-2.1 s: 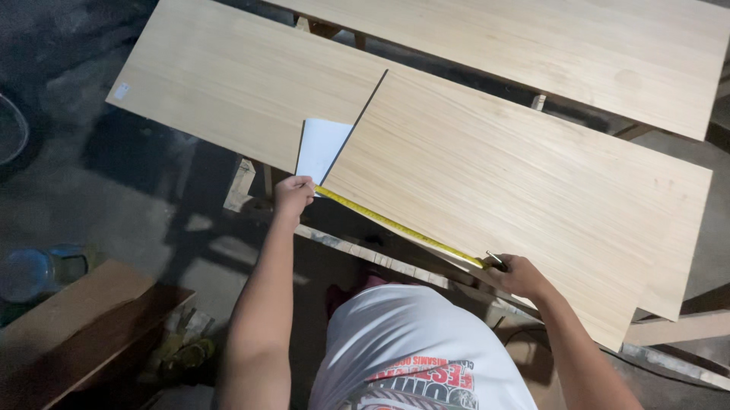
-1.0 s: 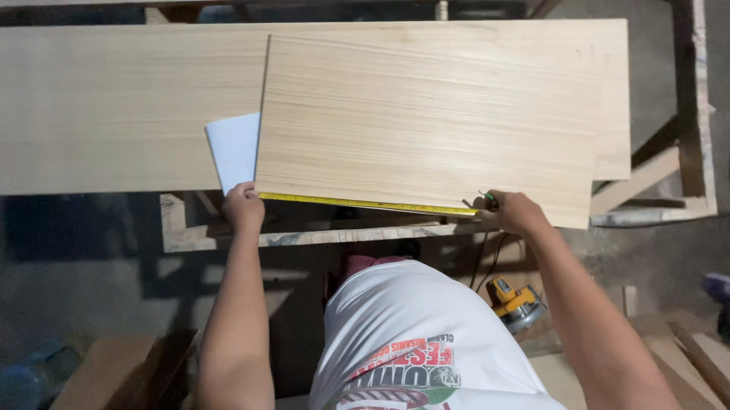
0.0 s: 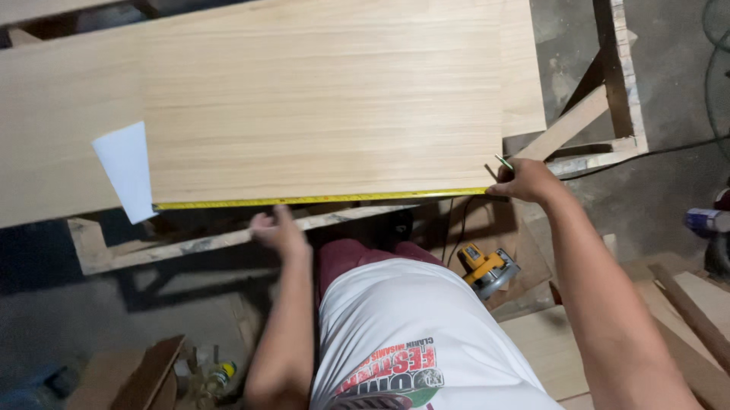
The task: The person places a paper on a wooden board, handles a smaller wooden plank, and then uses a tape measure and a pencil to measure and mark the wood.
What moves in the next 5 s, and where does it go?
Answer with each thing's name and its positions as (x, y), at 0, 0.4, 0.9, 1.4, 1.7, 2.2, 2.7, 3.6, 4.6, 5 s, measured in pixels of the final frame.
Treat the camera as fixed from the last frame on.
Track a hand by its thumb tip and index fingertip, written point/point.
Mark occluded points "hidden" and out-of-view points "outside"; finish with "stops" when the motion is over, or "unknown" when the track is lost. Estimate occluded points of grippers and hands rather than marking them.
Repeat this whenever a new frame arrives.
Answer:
green pencil: (505, 164) (508, 159) (504, 171) (504, 173) (501, 174) (516, 166) (503, 188) (500, 198) (488, 217) (490, 217)
left hand: (278, 211)/(260, 220) (426, 221)/(425, 217) (435, 198)/(436, 207) (453, 199)/(452, 207) (466, 199)/(465, 205) (485, 194)/(483, 202) (478, 195)/(476, 204) (446, 190)/(450, 203) stops
right hand: (490, 198)/(501, 188) (497, 196)/(507, 183) (501, 201)/(503, 189) (505, 203)/(503, 191) (505, 200)/(502, 189) (512, 188)/(513, 177) (474, 189)/(472, 183) (478, 193)/(473, 193) stops

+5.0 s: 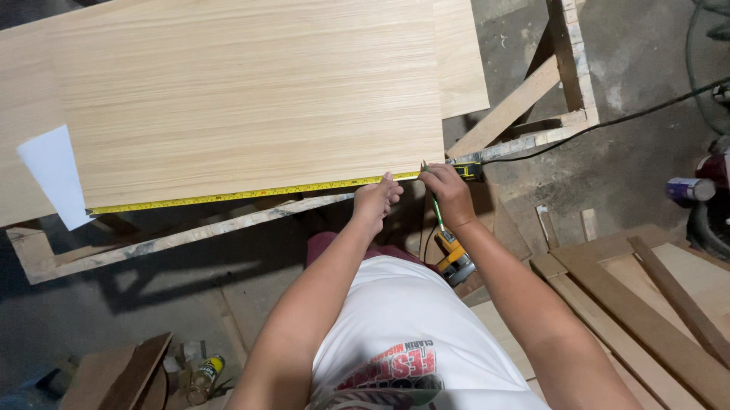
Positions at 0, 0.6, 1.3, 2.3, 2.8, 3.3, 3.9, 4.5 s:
green pencil: (436, 202) (448, 187) (441, 170) (434, 165) (434, 164) (432, 165) (437, 162) (436, 160)
right hand: (422, 182)/(418, 181) (424, 179)/(420, 171) (416, 177)/(413, 171) stops

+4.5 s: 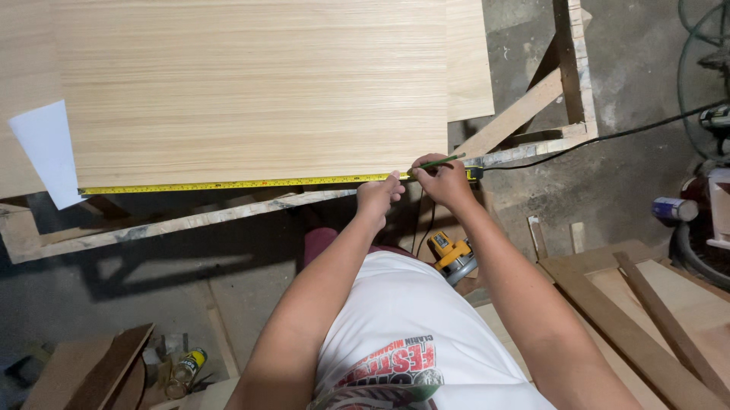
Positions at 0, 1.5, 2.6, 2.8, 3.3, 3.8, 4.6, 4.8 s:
yellow tape measure: (278, 182) (274, 181) (156, 88) (200, 51) (275, 10) (261, 10) (248, 3) outside
green pencil: (438, 162) (474, 170) (380, 91) (408, 57) (472, 23) (452, 24) (444, 21) (444, 20)
left hand: (401, 175)/(402, 186) (400, 176)/(402, 186) (256, 80)/(266, 90) (214, 36)/(223, 48) outside/(219, 10) (189, 1)/(207, 12) outside/(214, 12) (274, 0)/(281, 13)
right hand: (415, 176)/(411, 169) (453, 167)/(447, 160) (380, 99)/(369, 86) (403, 58)/(395, 53) (461, 23)/(455, 13) (441, 25)/(436, 17) (439, 22)/(432, 10) (445, 20)/(435, 6)

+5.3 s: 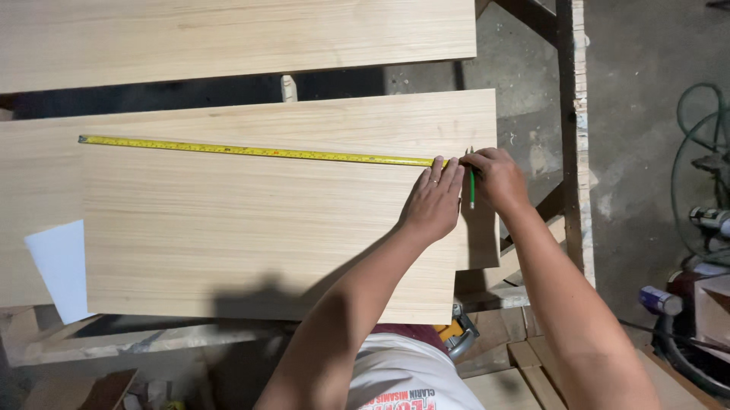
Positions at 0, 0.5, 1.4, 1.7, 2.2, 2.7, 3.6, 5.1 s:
yellow tape measure: (279, 153) (294, 152) (301, 153) stops
green pencil: (472, 182) (483, 172) (461, 159) (459, 159) (459, 160) (461, 154) (462, 148) (457, 149)
right hand: (473, 179)/(464, 166) (477, 165)/(476, 156) (437, 165)/(435, 158) (438, 165)/(435, 159) (438, 166)/(434, 159) (440, 163)/(439, 156) (436, 161)/(439, 155) (434, 163)/(436, 158)

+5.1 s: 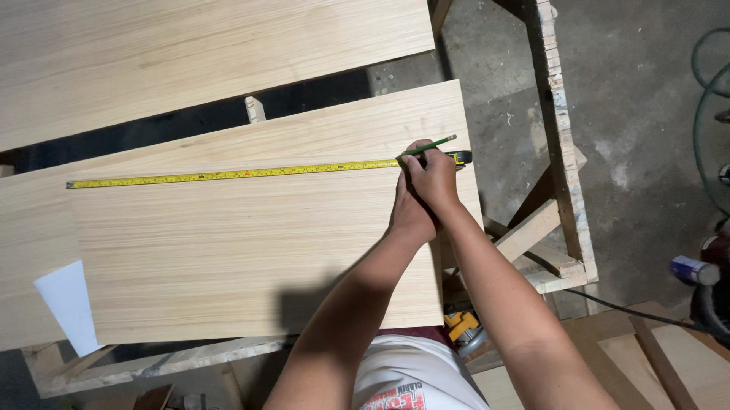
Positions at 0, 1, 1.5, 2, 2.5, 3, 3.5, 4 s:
green pencil: (428, 147) (427, 146) (423, 145) (425, 150) (423, 149) (436, 143) (468, 172) (472, 175)
left hand: (445, 212)/(439, 174) (446, 211)/(440, 174) (447, 211)/(442, 173) (447, 211)/(442, 173) (449, 209)/(443, 171) (448, 208)/(441, 171) (443, 209)/(437, 171) (386, 166)/(385, 161)
right hand: (406, 164)/(408, 159) (406, 163)/(407, 159) (403, 163)/(406, 160) (403, 163)/(406, 160) (404, 164)/(407, 160) (415, 148)/(415, 146) (456, 167)/(450, 158) (454, 176)/(453, 160)

